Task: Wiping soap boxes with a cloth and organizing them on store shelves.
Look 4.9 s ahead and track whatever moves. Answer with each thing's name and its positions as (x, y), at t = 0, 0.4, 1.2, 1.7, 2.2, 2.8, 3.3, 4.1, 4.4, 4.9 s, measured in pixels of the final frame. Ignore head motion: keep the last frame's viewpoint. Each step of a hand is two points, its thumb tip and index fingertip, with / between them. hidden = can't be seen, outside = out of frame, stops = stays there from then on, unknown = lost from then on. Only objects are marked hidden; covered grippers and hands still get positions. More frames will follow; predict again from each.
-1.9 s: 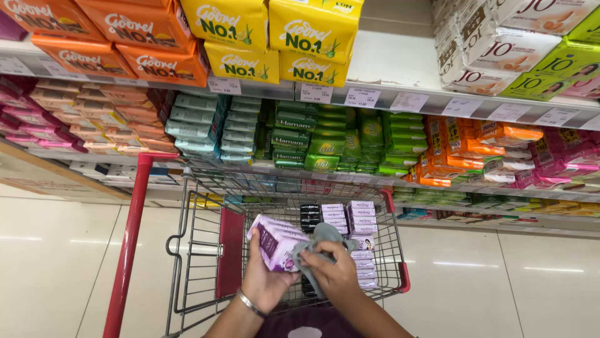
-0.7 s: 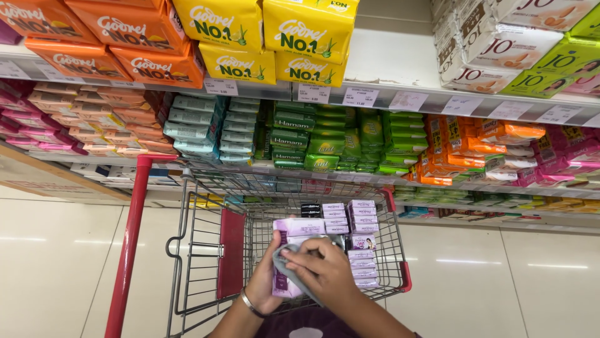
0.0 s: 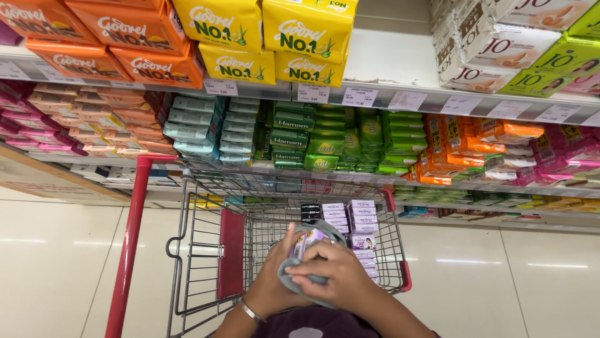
lilac FreshGlow soap multipack: (307, 244) (293, 269) (289, 231) (274, 232) (297, 241) (370, 256) (370, 215) (365, 38) (362, 24) (357, 75)
grey cloth: (309, 263) (318, 262) (317, 286) (301, 275) (322, 244) (388, 268) (398, 261) stops
left hand: (319, 296)/(295, 229) (272, 249)/(295, 246) (278, 232)/(289, 223) (262, 234)/(270, 222) (288, 238)/(298, 233) (368, 243)/(374, 244) (360, 215)/(352, 199) (345, 106)/(356, 65) (344, 97)/(353, 55) (361, 167)/(369, 136)
right hand: (299, 285)/(292, 272) (314, 234)/(310, 223) (321, 249)/(327, 239) (306, 232)/(311, 223) (325, 232)/(327, 222) (415, 257)/(419, 246) (361, 244)/(372, 214) (361, 75)/(379, 41) (360, 62)/(381, 23) (364, 154)/(370, 125)

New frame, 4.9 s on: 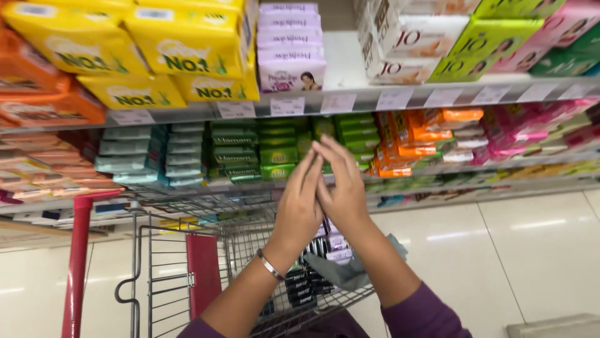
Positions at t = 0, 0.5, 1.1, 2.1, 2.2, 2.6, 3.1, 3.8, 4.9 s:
grey cloth: (354, 268) (354, 268) (354, 268) (354, 268) (354, 268) (366, 270) (329, 270) (259, 286) (235, 285)
lilac FreshGlow soap multipack: (339, 221) (339, 221) (341, 216) (321, 251) (314, 257) (302, 266) (294, 270) (279, 252) (272, 273)
left hand: (318, 186)/(319, 154) (326, 242)/(326, 226) (338, 226)/(333, 229) (314, 251)/(323, 253) (308, 249)/(315, 256) (293, 255)/(301, 262) (284, 259)/(295, 263) (279, 250)/(287, 247) (270, 260)/(281, 253)
right hand: (318, 173)/(317, 143) (343, 233)/(350, 222) (346, 234)/(359, 226) (326, 256)/(335, 250) (320, 260)/(330, 256) (350, 256)/(364, 248) (350, 255)/(357, 236) (283, 293)/(282, 271) (286, 294)/(279, 278)

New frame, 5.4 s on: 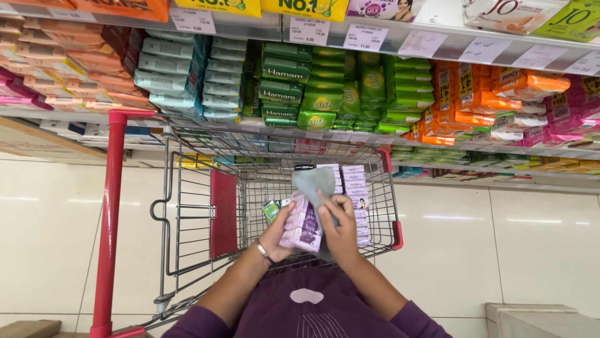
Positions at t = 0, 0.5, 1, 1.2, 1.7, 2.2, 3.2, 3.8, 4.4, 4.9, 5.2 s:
grey cloth: (317, 188) (314, 180) (298, 207) (314, 189) (316, 194) (324, 181) (331, 183) (317, 186) (314, 202) (310, 204) (319, 205)
lilac FreshGlow soap multipack: (303, 225) (302, 220) (289, 207) (295, 213) (312, 232) (308, 229) (307, 216) (296, 218) (286, 208) (282, 200) (290, 208)
left hand: (292, 202)/(312, 206) (283, 200)/(309, 199) (267, 195)/(297, 191) (268, 193)/(299, 190) (320, 255)/(312, 219) (279, 203)/(315, 209) (290, 208)/(306, 206) (280, 205)/(307, 204) (262, 197)/(295, 189) (267, 193)/(301, 196) (271, 196)/(302, 195)
right hand: (317, 217)/(314, 201) (320, 199)/(322, 182) (307, 227)/(304, 205) (320, 213)/(319, 196) (327, 231)/(317, 217) (336, 198)/(332, 180) (326, 203)/(326, 184) (322, 207)/(322, 186) (307, 225)/(302, 217) (299, 225)/(305, 206) (309, 218)/(318, 206)

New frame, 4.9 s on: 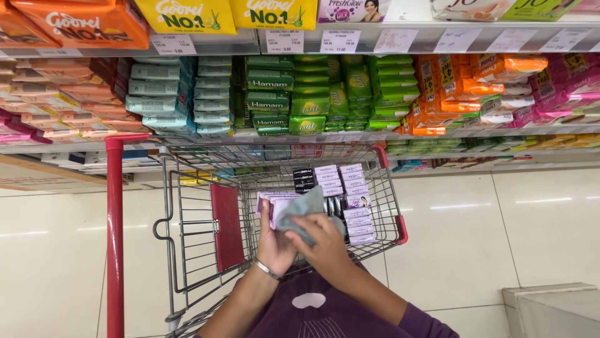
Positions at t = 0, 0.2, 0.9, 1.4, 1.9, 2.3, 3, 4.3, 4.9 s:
grey cloth: (305, 210) (313, 211) (314, 232) (303, 254) (307, 251) (318, 236) (323, 235) (327, 219) (317, 236)
lilac FreshGlow soap multipack: (277, 208) (286, 215) (283, 217) (279, 217) (288, 229) (292, 233) (311, 239) (292, 233) (280, 225)
left hand: (262, 203)/(295, 203) (266, 206)/(296, 202) (260, 212)/(287, 204) (240, 211)/(277, 201) (271, 226)/(292, 221) (279, 228)/(295, 221) (316, 257)/(303, 222) (260, 208)/(299, 206) (248, 207)/(285, 197)
right hand: (295, 231)/(299, 212) (304, 224)/(310, 211) (305, 230)/(303, 224) (306, 250)/(301, 239) (300, 262)/(296, 246) (310, 252)/(303, 245) (323, 243)/(319, 227) (307, 233)/(302, 221) (308, 240)/(306, 230)

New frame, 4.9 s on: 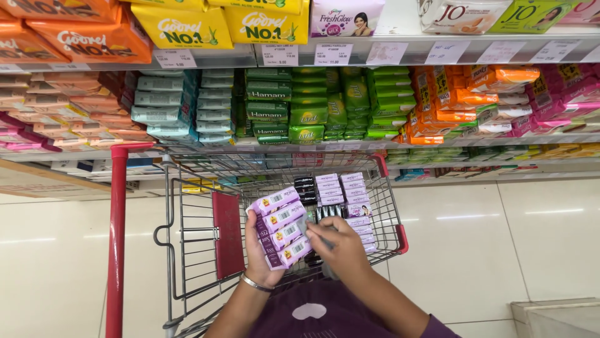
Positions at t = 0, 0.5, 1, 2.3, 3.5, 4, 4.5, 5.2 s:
grey cloth: (317, 239) (303, 222) (300, 245) (305, 230) (334, 225) (315, 224) (322, 238) (379, 206)
lilac FreshGlow soap multipack: (280, 228) (289, 235) (305, 236) (288, 242) (295, 218) (294, 224) (301, 215) (355, 208)
left hand: (249, 211)/(285, 200) (265, 216)/(299, 211) (317, 269)/(304, 206) (263, 219)/(288, 216) (270, 219)/(294, 216) (274, 216)/(293, 209) (272, 213)/(294, 201) (338, 199)/(349, 207)
right hand: (308, 243)/(306, 233) (299, 243)/(292, 229) (318, 239)/(311, 228) (302, 236)/(300, 228) (292, 252)/(290, 239) (310, 220)/(311, 206) (328, 199)/(327, 189) (386, 201)/(388, 195)

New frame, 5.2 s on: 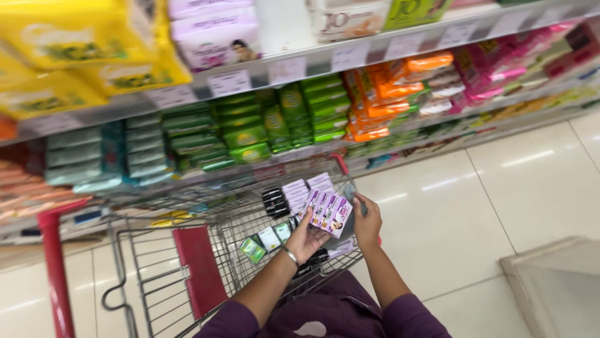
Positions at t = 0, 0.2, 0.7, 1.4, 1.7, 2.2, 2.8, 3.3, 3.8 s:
lilac FreshGlow soap multipack: (216, 33) (216, 33) (216, 33) (216, 33) (216, 33) (208, 3) outside outside outside
grey cloth: (349, 207) (360, 211) (329, 232) stops
lilac FreshGlow soap multipack: (327, 212) (339, 218) (339, 205) (275, 124) (269, 90) (264, 68) (254, 22) (253, 16) (262, 22)
left hand: (308, 208)/(322, 213) (324, 209)/(337, 215) (325, 204)/(335, 202) (224, 184)/(187, 139) (254, 166)/(187, 120) (251, 125)/(222, 85) (256, 76)/(228, 32) (253, 61)/(233, 26) (255, 52)/(228, 15)
right hand: (355, 199)/(356, 193) (367, 213)/(367, 202) (351, 214)/(353, 199) (274, 201)/(270, 157) (265, 162)/(244, 129) (264, 129)/(242, 94) (263, 73)/(238, 27) (255, 37)/outside outside

